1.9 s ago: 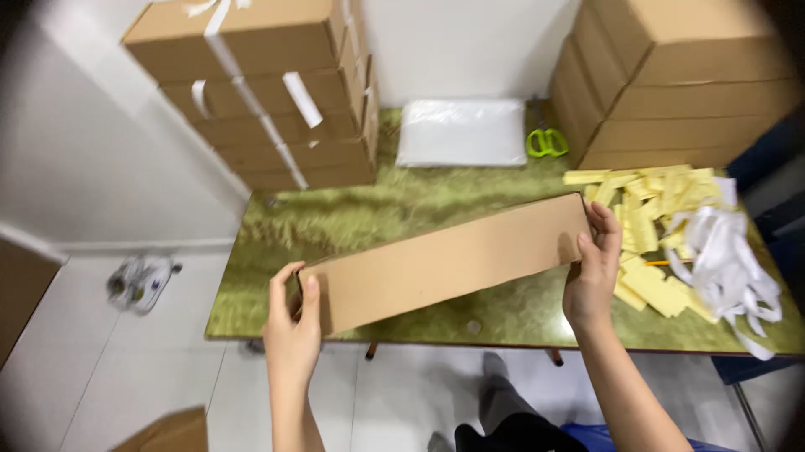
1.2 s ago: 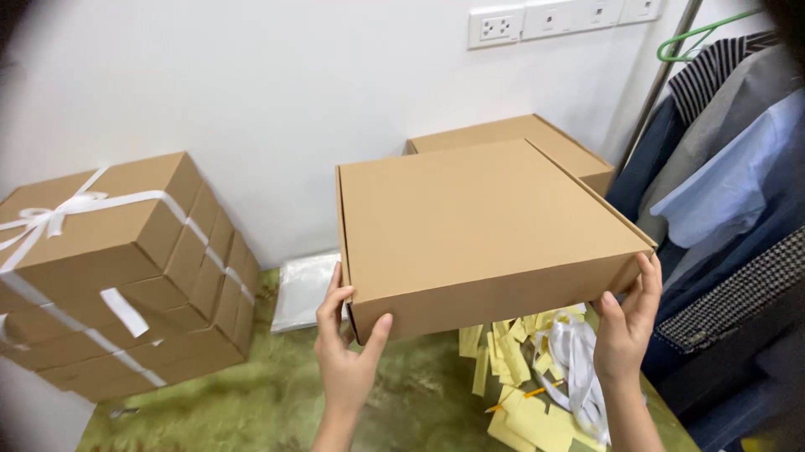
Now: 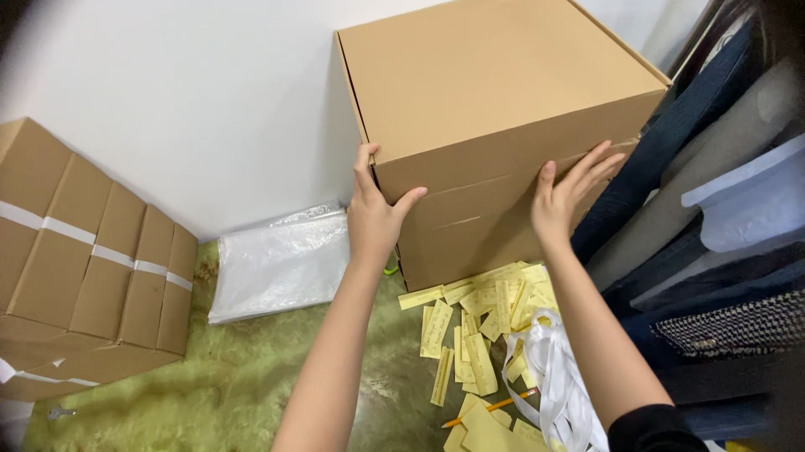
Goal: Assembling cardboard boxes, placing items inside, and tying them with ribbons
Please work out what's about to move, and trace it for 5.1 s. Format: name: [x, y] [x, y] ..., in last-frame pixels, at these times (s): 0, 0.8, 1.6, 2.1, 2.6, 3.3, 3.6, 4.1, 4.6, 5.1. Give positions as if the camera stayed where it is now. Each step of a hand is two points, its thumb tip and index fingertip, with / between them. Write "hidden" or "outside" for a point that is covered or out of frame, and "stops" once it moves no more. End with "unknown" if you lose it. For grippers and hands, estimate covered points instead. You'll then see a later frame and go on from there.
plain cardboard box: [491, 85] [508, 127] [508, 127] hidden hidden hidden hidden hidden hidden hidden
cardboard gift box: [23, 207] [23, 207] [23, 207] [23, 207] outside outside [1, 419] outside outside outside
white ribbon: [19, 215] [19, 215] [19, 215] [19, 215] outside outside outside outside outside outside
left hand: [425, 190]/[372, 144] [381, 290]/[370, 270] [103, 402]/[109, 380] outside outside outside outside outside outside outside
right hand: [552, 155]/[608, 137] [505, 229]/[524, 241] [179, 318]/[186, 315] [0, 303]/[12, 306] outside outside/[35, 322] [45, 422]/[54, 413] outside outside outside

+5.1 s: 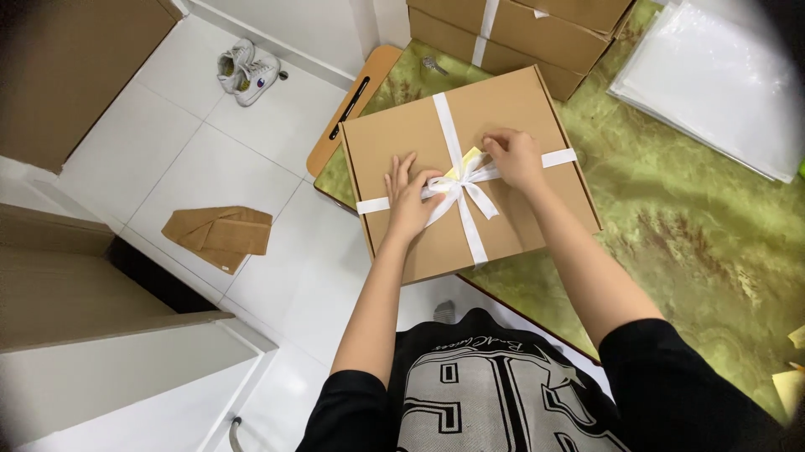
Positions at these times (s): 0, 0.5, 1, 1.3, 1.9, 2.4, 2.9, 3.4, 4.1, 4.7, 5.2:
folded yellow paper note: [464, 163] [473, 148] [590, 188] [664, 233] outside hidden hidden hidden hidden hidden hidden
left hand: [444, 198]/[440, 175] [449, 189]/[432, 158] [578, 193]/[576, 175] [649, 241]/[649, 221] outside/[796, 311] [694, 258]/[695, 253] [481, 258]/[465, 238] [469, 234]/[450, 210] [361, 224]/[332, 204] [425, 225]/[425, 210] [508, 230]/[494, 218]
right hand: [485, 141]/[483, 136] [491, 130]/[497, 125] [622, 189]/[628, 185] [696, 243]/[708, 235] outside outside [559, 240]/[550, 230] [477, 232]/[473, 208] [521, 206]/[523, 185] [463, 244]/[475, 244] [486, 251]/[504, 233]

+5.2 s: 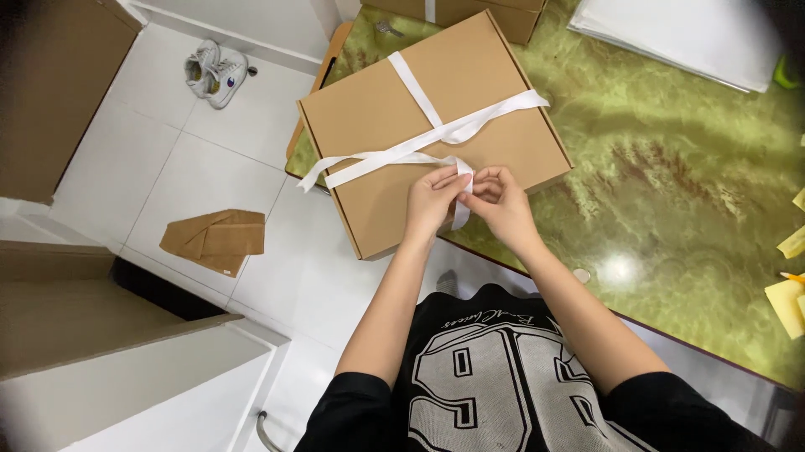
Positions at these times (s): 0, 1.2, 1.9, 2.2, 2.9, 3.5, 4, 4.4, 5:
cardboard gift box: [430, 136] [430, 136] [430, 136] [430, 136] [430, 136] [430, 136] [448, 128] [446, 128] [517, 171]
white ribbon: [434, 144] [480, 121] [470, 106] [461, 106] [459, 99] [445, 125] [451, 122] [448, 106] [460, 139]
left hand: [477, 174]/[464, 167] [464, 102]/[474, 104] [435, 103]/[432, 96] [418, 107]/[409, 106] [400, 61]/[403, 60] [329, 74]/[304, 69] [406, 150]/[392, 127] [425, 140]/[415, 138] [463, 91]/[460, 93]
right hand: [459, 199]/[475, 179] [572, 178]/[566, 177] [713, 162]/[715, 149] [613, 155]/[627, 132] [456, 150]/[453, 120] [464, 146]/[469, 110] [549, 127]/[531, 160] [515, 131]/[513, 147] [617, 144]/[612, 153]

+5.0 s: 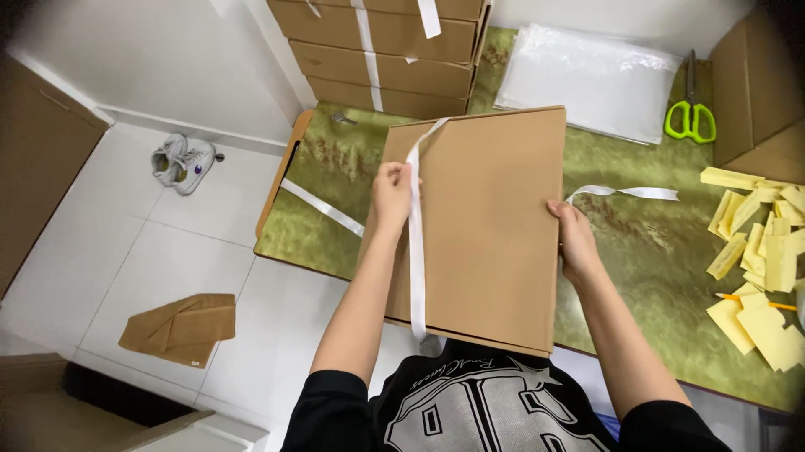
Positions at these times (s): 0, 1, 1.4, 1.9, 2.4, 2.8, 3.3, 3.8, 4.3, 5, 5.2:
cardboard gift box: [472, 229] [592, 188] [593, 169] [511, 154] [501, 173] [471, 199] stops
white ribbon: [415, 207] [415, 204] [415, 232] [377, 335] [387, 406] outside outside outside outside outside outside
left hand: [411, 167]/[409, 169] [451, 214]/[437, 192] [433, 252]/[427, 246] [388, 375]/[382, 374] [366, 436]/[370, 433] outside outside outside outside outside outside
right hand: [549, 198]/[548, 206] [678, 219]/[676, 244] [666, 202]/[658, 217] [558, 205]/[550, 224] [519, 239]/[526, 263] [404, 356]/[406, 353] outside outside outside outside outside

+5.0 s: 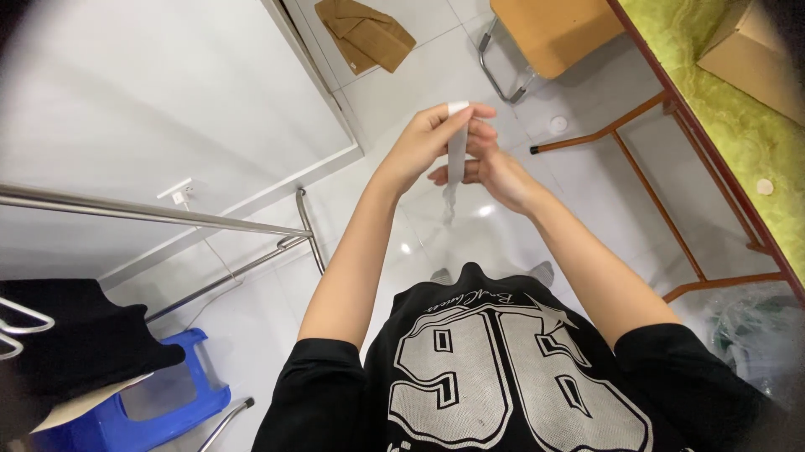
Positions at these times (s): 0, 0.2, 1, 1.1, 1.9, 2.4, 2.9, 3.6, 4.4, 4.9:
cardboard gift box: [761, 63] [761, 63] [761, 63] [761, 63] [761, 63] [761, 63] [761, 63] [761, 63] [761, 63] outside
white ribbon: [457, 144] [436, 140] [496, 120] [492, 112] [487, 158] [577, 133] outside outside outside hidden
left hand: [470, 108]/[490, 108] [419, 72]/[436, 64] [423, 126]/[467, 129] [441, 129]/[503, 138] [509, 99]/[536, 95] [583, 29]/[600, 27] outside outside outside [716, 119]/[699, 117]
right hand: [483, 124]/[435, 147] [476, 158]/[444, 190] [485, 97]/[463, 95] [484, 70]/[463, 64] [497, 156]/[458, 186] [537, 222]/[530, 213] outside outside outside outside

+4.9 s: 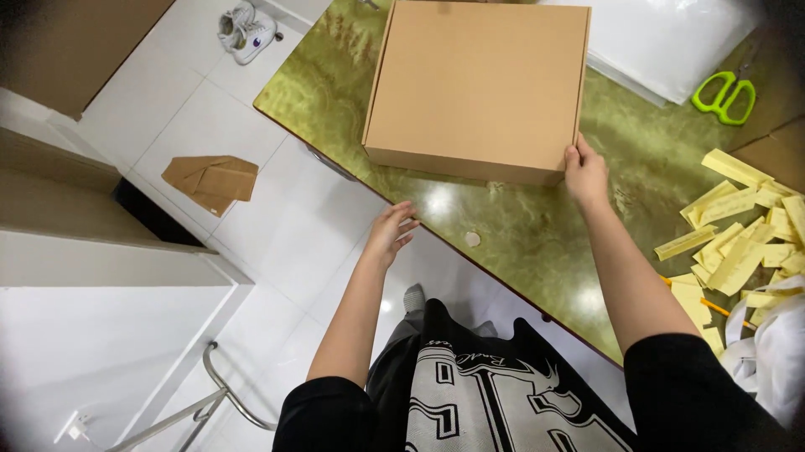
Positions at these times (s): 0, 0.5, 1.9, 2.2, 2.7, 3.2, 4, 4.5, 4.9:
cardboard gift box: [478, 88] [431, 121] [434, 96] [432, 102] [440, 117] stops
clear plastic bag with dark garment: hidden hidden [427, 133] [427, 133] [419, 135] [418, 120] [404, 165] [411, 213] [409, 222]
left hand: [409, 209]/[409, 203] [383, 201]/[388, 208] outside [402, 42]/[399, 33] [367, 194]/[365, 139] [350, 151]/[356, 105] [319, 148]/[303, 120] [320, 255]/[316, 256] [484, 320]/[483, 329]
right hand: [569, 145]/[574, 130] [523, 179]/[528, 162] [518, 205]/[533, 164] [520, 203]/[529, 156] [497, 186]/[491, 155] [510, 148]/[525, 118] [531, 184]/[552, 164] [490, 311]/[490, 310] [482, 322]/[480, 324]

